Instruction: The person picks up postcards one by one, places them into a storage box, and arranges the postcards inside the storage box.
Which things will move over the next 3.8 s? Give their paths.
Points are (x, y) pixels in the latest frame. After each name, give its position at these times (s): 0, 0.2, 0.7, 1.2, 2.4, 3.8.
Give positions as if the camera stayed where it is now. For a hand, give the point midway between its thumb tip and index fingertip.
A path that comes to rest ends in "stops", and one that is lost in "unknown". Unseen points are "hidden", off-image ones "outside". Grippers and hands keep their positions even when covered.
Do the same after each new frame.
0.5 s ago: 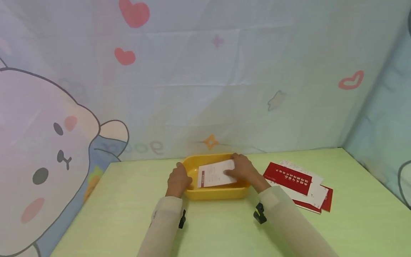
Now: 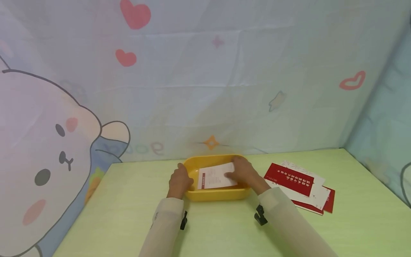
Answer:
right hand: (232, 165) (232, 166) (232, 167) (232, 171) (232, 166) (267, 159)

